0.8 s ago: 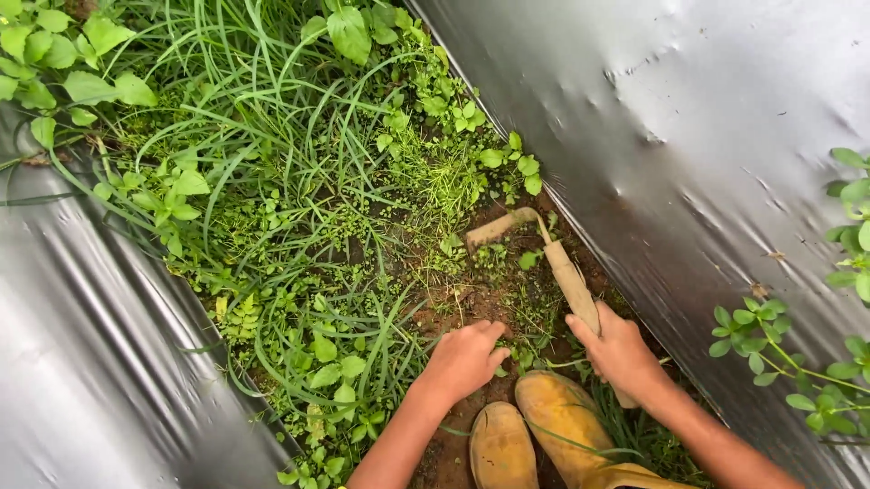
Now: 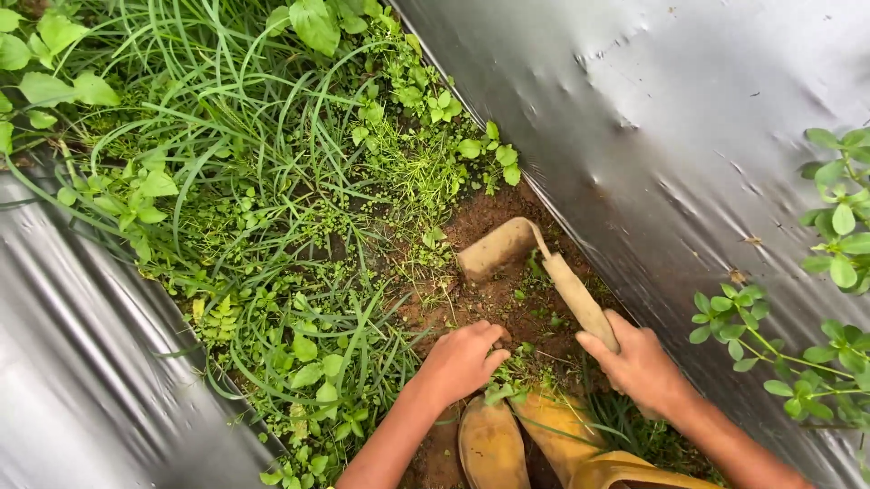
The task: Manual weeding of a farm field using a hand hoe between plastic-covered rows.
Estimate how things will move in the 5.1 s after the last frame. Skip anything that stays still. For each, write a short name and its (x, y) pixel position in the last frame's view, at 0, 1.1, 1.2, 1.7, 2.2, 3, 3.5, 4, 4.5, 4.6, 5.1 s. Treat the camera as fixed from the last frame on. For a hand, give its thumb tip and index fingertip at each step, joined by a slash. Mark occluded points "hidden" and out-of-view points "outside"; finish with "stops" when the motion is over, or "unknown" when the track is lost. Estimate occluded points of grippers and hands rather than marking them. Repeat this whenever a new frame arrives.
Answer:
hand hoe with wooden handle: (560, 273) (560, 287) (580, 309) (607, 318) (559, 326) (498, 240) (506, 226) (467, 301) (511, 326) (555, 340) (499, 224)
left hand: (506, 353)/(501, 343) (523, 379)/(520, 365) (528, 381)/(526, 364) (567, 424)/(587, 386) (535, 366)/(543, 341) (403, 296)/(379, 267) (385, 306)/(369, 286) (367, 306)/(364, 295) (382, 312)/(368, 299) (386, 312)/(370, 297) (405, 324)/(388, 334)
right hand: (583, 344)/(606, 354) (582, 357)/(591, 368) (604, 382)/(611, 383) (623, 396)/(646, 395) (594, 389)/(613, 390) (511, 300)/(523, 308) (508, 298)/(517, 306) (501, 356)/(511, 357) (558, 388)/(577, 383) (601, 408)/(618, 399) (518, 290)/(528, 290)

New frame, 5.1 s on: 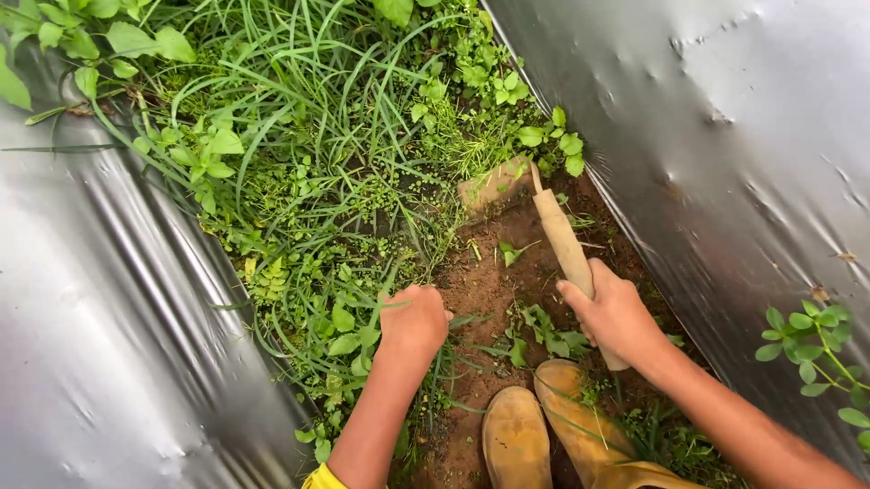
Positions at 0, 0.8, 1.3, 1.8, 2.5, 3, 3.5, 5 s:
hand hoe with wooden handle: (553, 219) (549, 226) (551, 210) (546, 226) (543, 228) (561, 206) (535, 247) (574, 336)
left hand: (442, 311)/(424, 318) (444, 302)/(428, 281) (435, 294)/(410, 265) (428, 297)/(402, 279) (430, 298)/(404, 281) (432, 299)/(406, 281) (431, 300)/(405, 281) (421, 302)/(419, 292)
right hand: (567, 289)/(576, 290) (569, 290)/(580, 300) (557, 291)/(572, 294) (577, 298)/(592, 299) (571, 301)/(587, 303) (575, 286)/(588, 291) (566, 314)/(576, 314) (620, 406)/(628, 407)

